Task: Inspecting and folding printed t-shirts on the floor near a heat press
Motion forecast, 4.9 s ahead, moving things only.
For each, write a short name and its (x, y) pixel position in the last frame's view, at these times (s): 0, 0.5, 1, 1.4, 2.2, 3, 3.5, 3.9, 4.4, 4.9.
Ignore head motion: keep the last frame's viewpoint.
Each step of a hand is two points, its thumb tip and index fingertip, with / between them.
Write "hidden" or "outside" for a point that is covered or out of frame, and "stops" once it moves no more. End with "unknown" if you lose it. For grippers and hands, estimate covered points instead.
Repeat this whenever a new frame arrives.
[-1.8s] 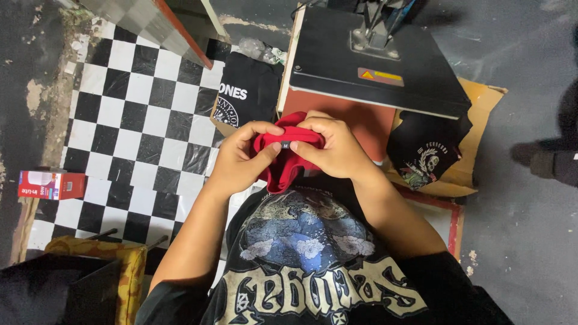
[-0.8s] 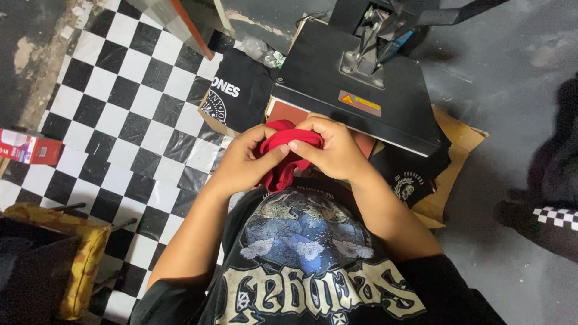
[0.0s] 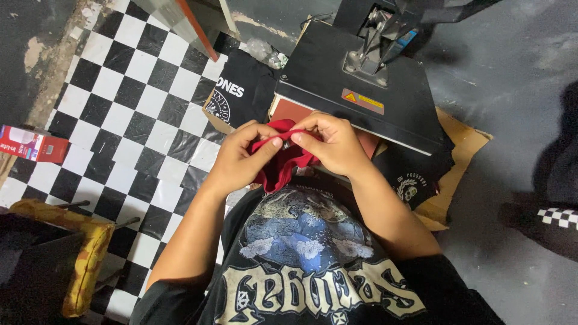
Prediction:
red t-shirt: (284, 155) (275, 155) (271, 159) (266, 151) (274, 153) (272, 150) (268, 148) (271, 147) (282, 160) (280, 156)
left hand: (280, 146)/(278, 143) (255, 137)/(259, 145) (270, 145)/(271, 132) (260, 130)/(258, 139) (248, 137)/(250, 131) (258, 129)/(261, 134) (240, 120)/(244, 124) (241, 118)/(246, 123) (271, 160)/(281, 158) (282, 147)/(276, 137)
right hand: (294, 141)/(294, 135) (295, 141)/(293, 133) (282, 142)/(277, 138) (290, 131)/(279, 121) (294, 132)/(289, 129) (296, 141)/(294, 134) (297, 144)/(291, 133) (304, 148)/(295, 139) (293, 161)/(279, 146) (283, 157)/(287, 143)

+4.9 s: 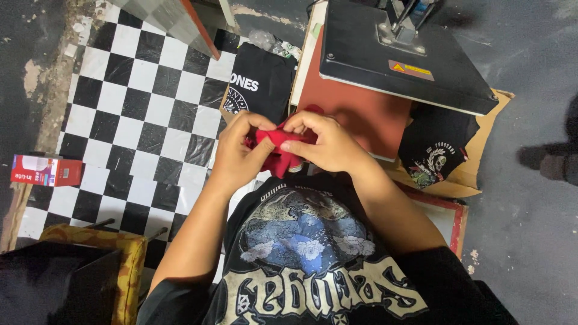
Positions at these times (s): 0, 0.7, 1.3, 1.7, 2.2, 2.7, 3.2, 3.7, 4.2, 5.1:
left hand: (280, 138)/(273, 128) (285, 149)/(275, 122) (229, 135)/(233, 139) (217, 141)/(229, 125) (221, 125)/(217, 119) (223, 127)/(221, 123) (232, 136)/(229, 133) (231, 130)/(229, 130) (237, 130)/(236, 131) (232, 136)/(226, 129)
right hand: (283, 149)/(286, 133) (300, 134)/(300, 121) (335, 124)/(338, 107) (342, 131)/(349, 122) (340, 132)/(348, 127) (329, 154)/(338, 129) (332, 142)/(330, 131) (333, 138)/(333, 129) (334, 130)/(336, 123) (325, 129)/(328, 118)

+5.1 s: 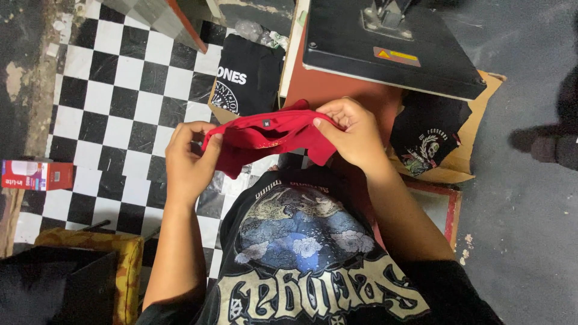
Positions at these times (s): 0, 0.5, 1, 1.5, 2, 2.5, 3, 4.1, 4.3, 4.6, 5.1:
red t-shirt: (269, 136) (259, 137) (244, 135) (241, 130) (250, 142) (251, 132) (234, 128) (251, 127) (253, 127) (243, 139) (229, 145)
left hand: (221, 136)/(215, 129) (215, 130)/(208, 125) (196, 129)/(188, 126) (199, 130)/(190, 125) (241, 130)/(231, 116) (238, 130)/(229, 115) (164, 106)/(160, 100) (186, 121)/(188, 118) (181, 115)/(186, 113) (188, 120)/(194, 118) (165, 126)/(169, 124)
right hand: (317, 124)/(320, 112) (305, 122)/(306, 110) (292, 114)/(290, 102) (282, 105)/(276, 96) (264, 118)/(258, 117) (268, 114)/(262, 99) (291, 100)/(286, 91) (311, 94)/(305, 86) (315, 97)/(306, 90) (290, 117)/(273, 99) (262, 133)/(258, 130)

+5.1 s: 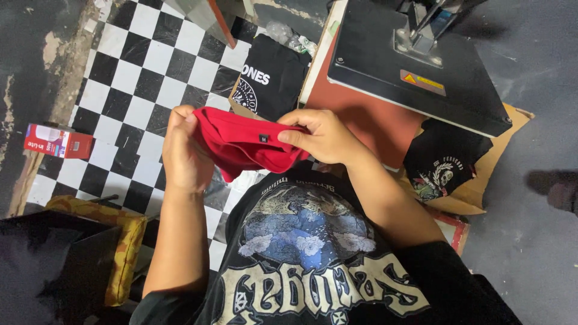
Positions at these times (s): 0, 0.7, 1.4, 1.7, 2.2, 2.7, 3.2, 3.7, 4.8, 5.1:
red t-shirt: (248, 144) (276, 158) (276, 155) (275, 157) (278, 157) (279, 155) (282, 158) (276, 152) (280, 151) (275, 140)
left hand: (191, 118)/(194, 117) (272, 146)/(275, 124) (268, 139)/(270, 141) (271, 141)/(273, 142) (270, 139)/(274, 139) (274, 139)/(274, 133) (281, 144)/(280, 137) (264, 129)/(265, 126) (275, 135)/(267, 135) (256, 125)/(251, 128)
right hand: (281, 138)/(278, 134) (285, 139)/(282, 139) (277, 156)/(279, 133) (281, 141)/(285, 134) (282, 139)/(283, 133) (283, 137)/(279, 116) (284, 143)/(284, 133) (291, 141)/(289, 132) (303, 131)/(299, 121) (304, 127)/(300, 125)

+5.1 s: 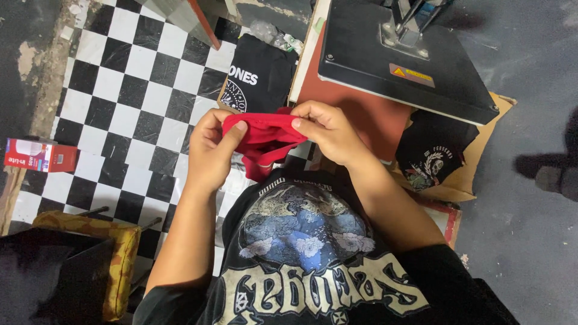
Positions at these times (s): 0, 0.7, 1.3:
left hand: (245, 124)/(240, 127) (267, 134)/(268, 137) (211, 121)/(217, 122)
right hand: (294, 125)/(290, 123) (277, 133)/(272, 119) (300, 112)/(296, 105)

